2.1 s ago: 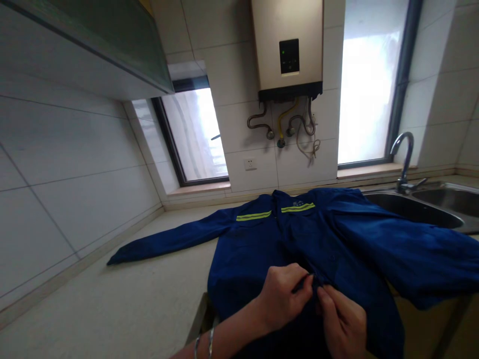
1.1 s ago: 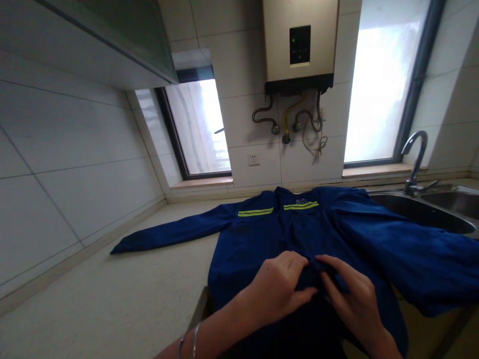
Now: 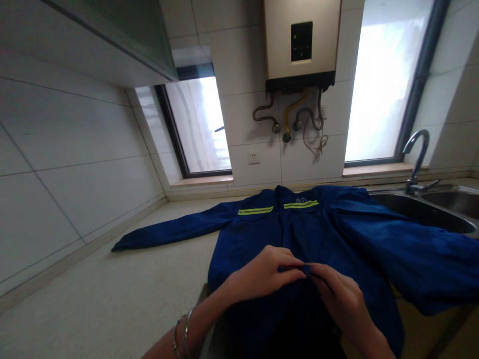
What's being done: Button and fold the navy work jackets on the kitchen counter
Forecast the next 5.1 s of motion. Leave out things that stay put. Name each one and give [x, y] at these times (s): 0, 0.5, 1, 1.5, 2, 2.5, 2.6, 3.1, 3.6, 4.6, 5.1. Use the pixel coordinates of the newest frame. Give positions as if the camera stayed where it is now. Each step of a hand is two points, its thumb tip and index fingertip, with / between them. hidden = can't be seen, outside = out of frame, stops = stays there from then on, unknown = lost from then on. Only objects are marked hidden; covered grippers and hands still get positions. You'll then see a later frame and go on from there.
left hand: [304, 277]/[308, 271] [298, 265]/[297, 275] [311, 286]/[308, 261] [294, 267]/[306, 260] [298, 264]/[307, 262] [288, 250]/[293, 246] [289, 249]/[291, 244] [297, 259]/[301, 256] [296, 263]/[301, 258] [305, 280]/[302, 263] [305, 258]/[304, 267]
right hand: [317, 282]/[309, 273] [319, 285]/[304, 278] [317, 271]/[317, 267] [312, 276]/[307, 265] [314, 258]/[310, 263] [321, 257]/[317, 256] [320, 249]/[318, 248] [315, 248]/[312, 252] [310, 255]/[308, 259] [316, 273]/[307, 267] [316, 292]/[320, 293]

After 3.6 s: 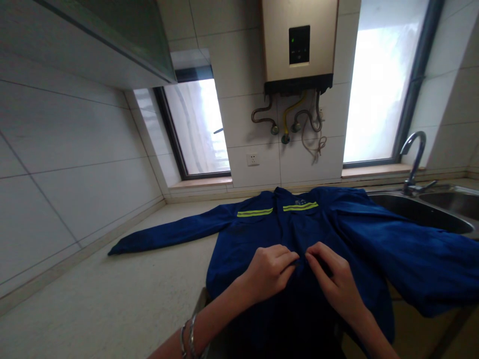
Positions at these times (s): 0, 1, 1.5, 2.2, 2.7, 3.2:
navy work jacket with yellow reflective stripes: [293, 244] [292, 244] [293, 246] [296, 251] [296, 255] [299, 262]
left hand: [296, 266]/[300, 261] [305, 284]/[302, 266] [305, 261]/[305, 270] [310, 284]/[308, 290] [318, 287]/[305, 302] [323, 292]/[318, 300]
right hand: [310, 258]/[308, 262] [317, 276]/[307, 270] [317, 296]/[320, 297] [323, 306]/[319, 335] [324, 297]/[324, 327] [325, 298]/[317, 326]

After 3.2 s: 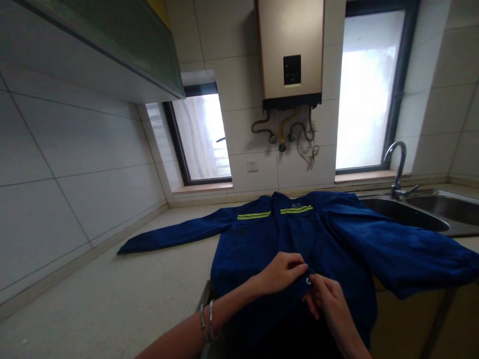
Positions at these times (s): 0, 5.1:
right hand: [310, 275]/[305, 298] [334, 296]/[338, 274]

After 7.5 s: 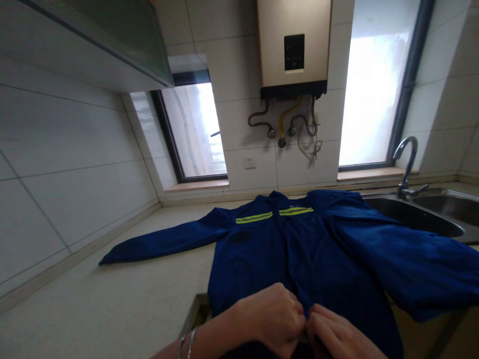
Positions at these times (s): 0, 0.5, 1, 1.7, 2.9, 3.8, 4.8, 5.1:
navy work jacket with yellow reflective stripes: [290, 252] [289, 252] [288, 251] [288, 248] [288, 249] [286, 246] [276, 242] [275, 241]
left hand: [298, 343]/[290, 331] [296, 292]/[294, 288] [295, 304]/[288, 300] [292, 274]/[288, 275] [285, 284]/[288, 283] [281, 257]/[280, 262] [267, 210]/[265, 210] [266, 208]/[266, 208]
right hand: [321, 328]/[316, 346] [313, 291]/[305, 296] [314, 298]/[306, 310] [305, 276]/[297, 270] [302, 283]/[294, 281] [306, 286]/[297, 286] [271, 206]/[270, 205] [271, 206]/[270, 205]

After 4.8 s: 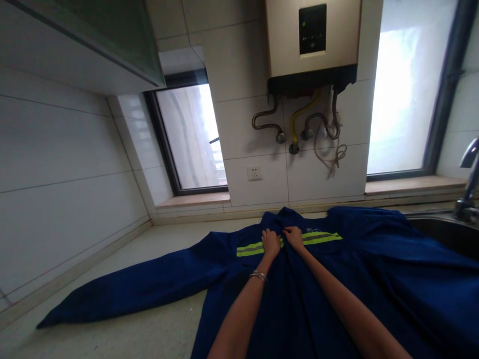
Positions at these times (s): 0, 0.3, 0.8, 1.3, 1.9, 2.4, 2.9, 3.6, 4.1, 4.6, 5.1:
navy work jacket with yellow reflective stripes: [293, 287] [292, 285] [293, 285] [293, 285] [292, 285] [292, 284] [294, 289] [301, 293] stops
right hand: [285, 231]/[282, 229] [284, 231]/[282, 229] [285, 231]/[282, 228] [284, 233]/[281, 233] [285, 231]/[280, 230] [286, 232]/[280, 229] [311, 225]/[303, 224] [342, 259]/[325, 254] [334, 241]/[331, 240] [332, 260]/[325, 254] [327, 246]/[326, 246]

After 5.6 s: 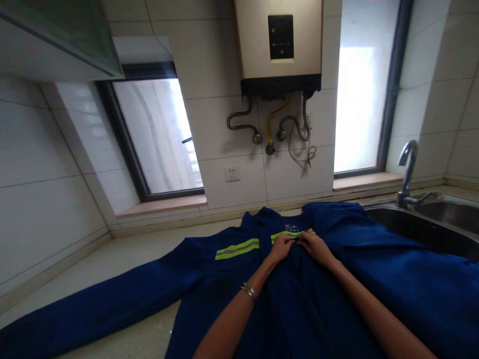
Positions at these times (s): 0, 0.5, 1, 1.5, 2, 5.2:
navy work jacket with yellow reflective stripes: [278, 290] [279, 291] [278, 292] [270, 278] [275, 297] [262, 277]
left hand: [294, 241]/[298, 242] [296, 246]/[299, 247] [242, 248]/[233, 240] [227, 240]/[224, 233] [209, 248]/[204, 255] [235, 215]/[232, 223]
right hand: [300, 242]/[300, 241] [300, 244]/[298, 245] [299, 223]/[297, 217] [280, 232]/[282, 223] [313, 244]/[307, 243] [266, 207]/[265, 207]

